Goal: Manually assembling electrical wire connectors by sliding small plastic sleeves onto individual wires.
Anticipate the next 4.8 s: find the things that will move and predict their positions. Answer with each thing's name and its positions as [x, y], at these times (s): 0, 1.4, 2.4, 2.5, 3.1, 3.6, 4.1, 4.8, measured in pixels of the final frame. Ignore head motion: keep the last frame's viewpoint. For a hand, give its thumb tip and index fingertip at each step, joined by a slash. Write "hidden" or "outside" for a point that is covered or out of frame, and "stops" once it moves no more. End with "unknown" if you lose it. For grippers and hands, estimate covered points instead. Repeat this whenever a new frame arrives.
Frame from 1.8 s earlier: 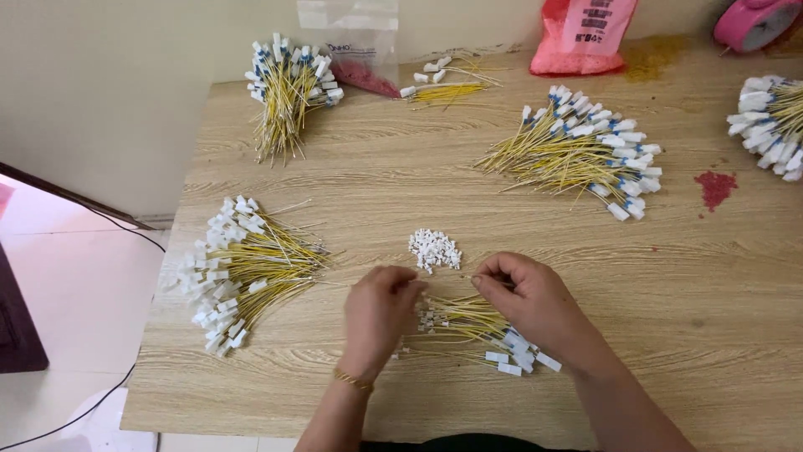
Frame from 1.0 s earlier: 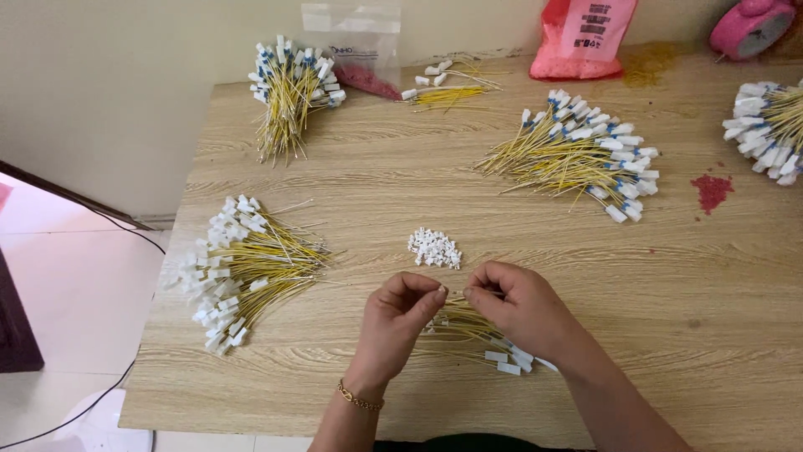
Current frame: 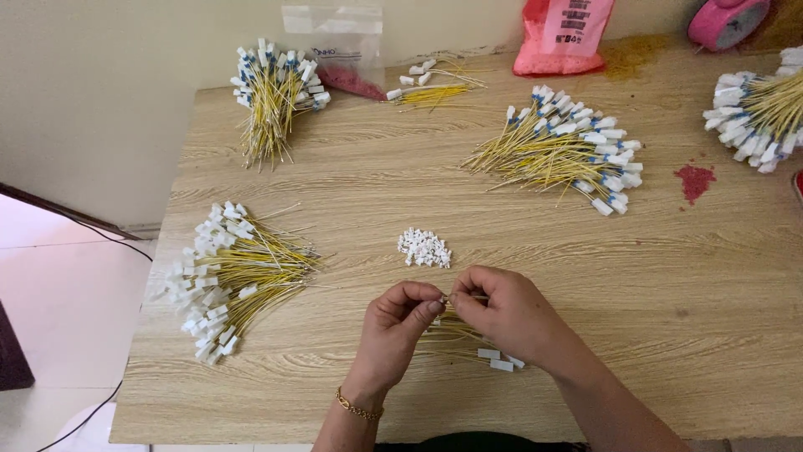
yellow wire with white connector: hidden [566, 215] [503, 291] [477, 288] [425, 265] [461, 268] [460, 283] [448, 295]
loose bunch of yellow wires with blue-white connectors: [561, 148] [569, 147] [561, 166] [561, 166] [533, 133] [516, 136] stops
left hand: [436, 304]/[438, 297] [472, 300]/[463, 259] [502, 302]/[507, 284] [479, 299]/[483, 290] [418, 278]/[423, 267] [433, 290]/[438, 292] [431, 298]/[433, 296] [421, 297]/[432, 289]
right hand: [454, 300]/[458, 304] [566, 248]/[571, 238] [507, 298]/[503, 285] [531, 270]/[518, 244] [502, 192]/[519, 155] [478, 257]/[472, 244] [441, 293]/[442, 278] [442, 295]/[444, 293]

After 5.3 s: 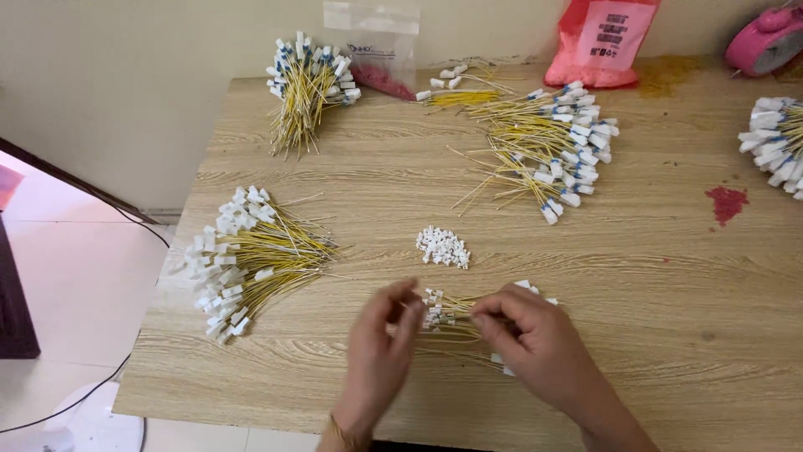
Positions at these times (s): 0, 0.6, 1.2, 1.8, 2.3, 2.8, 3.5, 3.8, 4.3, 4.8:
yellow wire with white connector: [494, 316] [514, 330] [482, 307] [489, 312] [486, 317] hidden hidden hidden hidden hidden
yellow wire with white connector: [529, 188] [529, 188] [529, 188] [529, 188] [529, 188] [538, 192] [512, 277] [502, 305] [474, 315] [486, 320]
left hand: [421, 304]/[419, 287] [427, 267]/[418, 267] [440, 304]/[449, 292] [443, 309]/[452, 298] [450, 316]/[455, 309] [448, 315]/[446, 308] [480, 304]/[467, 266] [461, 309]/[462, 306] [454, 312]/[455, 307] [448, 312]/[448, 308]
right hand: [477, 324]/[478, 319] [484, 289]/[485, 292] [475, 309]/[476, 313] [477, 312]/[480, 317] [465, 314]/[469, 317] [545, 230]/[556, 222] [532, 283]/[540, 269] [542, 300]/[542, 281] [467, 313]/[469, 304] [471, 317]/[473, 312]

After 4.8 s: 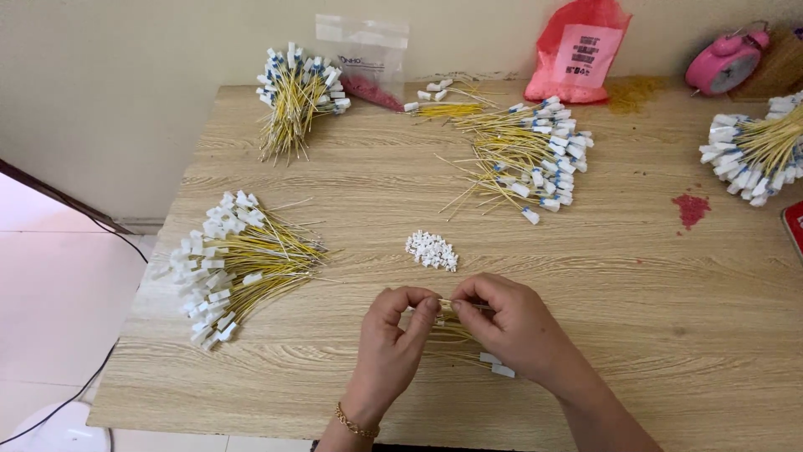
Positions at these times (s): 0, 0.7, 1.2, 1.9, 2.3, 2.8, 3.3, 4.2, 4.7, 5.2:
yellow wire with white connector: [469, 305] [497, 316] [487, 297] [480, 303] [482, 306] [483, 307] [484, 305] hidden hidden hidden
yellow wire with white connector: [504, 196] [504, 196] [504, 196] [504, 196] [504, 196] [504, 196] [504, 196] [504, 203] [491, 296] [463, 304]
small white plastic sleeve: hidden hidden [423, 280] [443, 299] [443, 300] [445, 304] [449, 303] hidden hidden hidden
left hand: [433, 304]/[433, 301] [414, 263]/[403, 260] [418, 284]/[418, 279] [434, 304]/[439, 295] [435, 304]/[440, 294] [437, 307]/[441, 299] [442, 308]/[446, 300] [432, 300]/[429, 282] [463, 307]/[464, 302] [442, 307]/[442, 304]
right hand: [456, 308]/[457, 304] [473, 299]/[474, 300] [465, 297]/[466, 300] [464, 304]/[466, 309] [461, 311]/[467, 309] [461, 313]/[466, 309] [461, 308]/[464, 307] [524, 227]/[533, 222] [520, 303]/[519, 288] [458, 310]/[460, 303]

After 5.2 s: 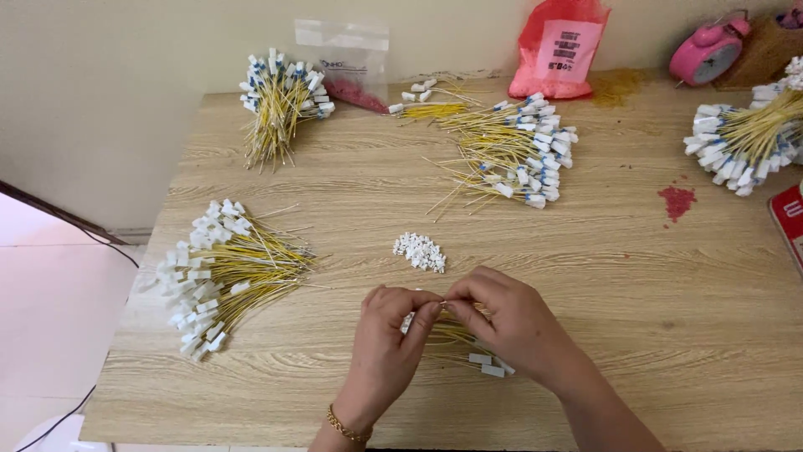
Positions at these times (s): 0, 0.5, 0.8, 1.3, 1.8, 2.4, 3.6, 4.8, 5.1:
yellow wire with white connector: [452, 303] [454, 300] [468, 302] [486, 304] [492, 328] [481, 312] stops
left hand: [434, 307]/[435, 303] [426, 301]/[440, 295] [431, 301]/[438, 299] [404, 279]/[396, 271] [428, 277]/[420, 275] [423, 300]/[431, 291] [428, 305]/[437, 295] [432, 309]/[439, 307] [434, 310]/[441, 308]
right hand: [450, 309]/[453, 302] [458, 302]/[457, 304] [450, 307]/[448, 304] [466, 300]/[466, 301] [464, 300]/[464, 295] [461, 306]/[461, 309] [459, 309]/[460, 314] stops

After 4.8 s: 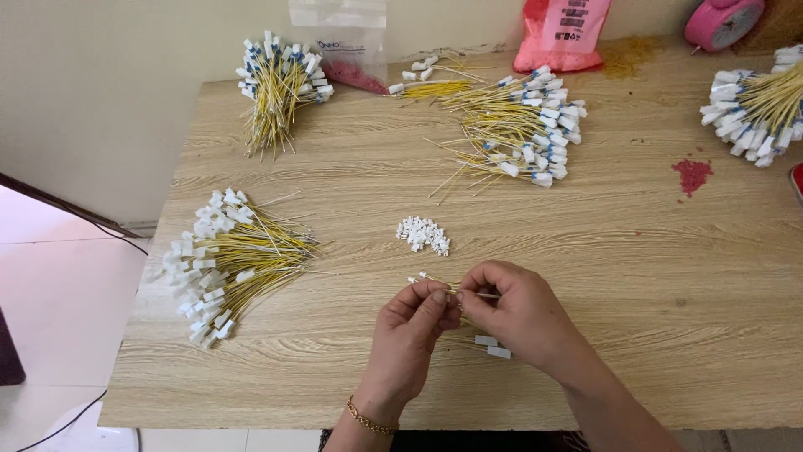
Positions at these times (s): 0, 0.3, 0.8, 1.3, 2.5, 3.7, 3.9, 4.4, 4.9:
yellow wire with white connector: [482, 296] [481, 297] [477, 318] [478, 308] hidden hidden hidden hidden hidden
yellow wire with white connector: hidden hidden hidden hidden [499, 145] [456, 294] [466, 291] stops
left hand: [437, 295]/[444, 292] [439, 295]/[446, 293] [434, 293]/[443, 286] [437, 297]/[446, 292] [434, 292]/[428, 277] [440, 294]/[446, 299] [428, 289]/[441, 290] stops
right hand: [462, 298]/[465, 296] [461, 295]/[462, 297] [466, 299]/[468, 302] [459, 301]/[465, 302] [521, 160]/[533, 147] [461, 294]/[462, 276] [456, 295]/[457, 291] [456, 298]/[455, 297] [457, 289]/[454, 294]

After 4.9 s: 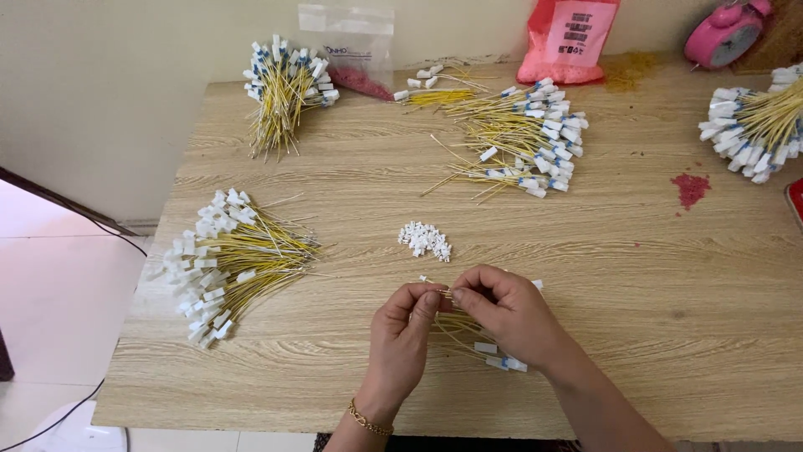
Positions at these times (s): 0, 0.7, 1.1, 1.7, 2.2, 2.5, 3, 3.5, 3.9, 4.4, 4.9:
yellow wire with white connector: [467, 298] [481, 298] [487, 296] [480, 306] [477, 304] [477, 304] [472, 300] hidden hidden hidden hidden
yellow wire with white connector: hidden hidden hidden hidden hidden hidden hidden [496, 190] [496, 232] [484, 277] [457, 293]
left hand: [434, 295]/[445, 294] [406, 263]/[396, 257] [413, 258]/[403, 257] [425, 299]/[435, 293] [428, 298]/[439, 293] [436, 302]/[447, 297] [441, 302]/[449, 296] [427, 303]/[424, 294] [453, 277]/[441, 243] [429, 295]/[429, 292] [443, 296]/[442, 288]
right hand: [459, 294]/[455, 298] [460, 294]/[461, 296] [467, 294]/[468, 295] [457, 305]/[460, 311] [458, 304]/[462, 309] [457, 305]/[463, 309] [457, 300]/[458, 305] [526, 201]/[530, 185] [517, 236]/[522, 223] [538, 276]/[539, 257] [454, 299]/[453, 286]

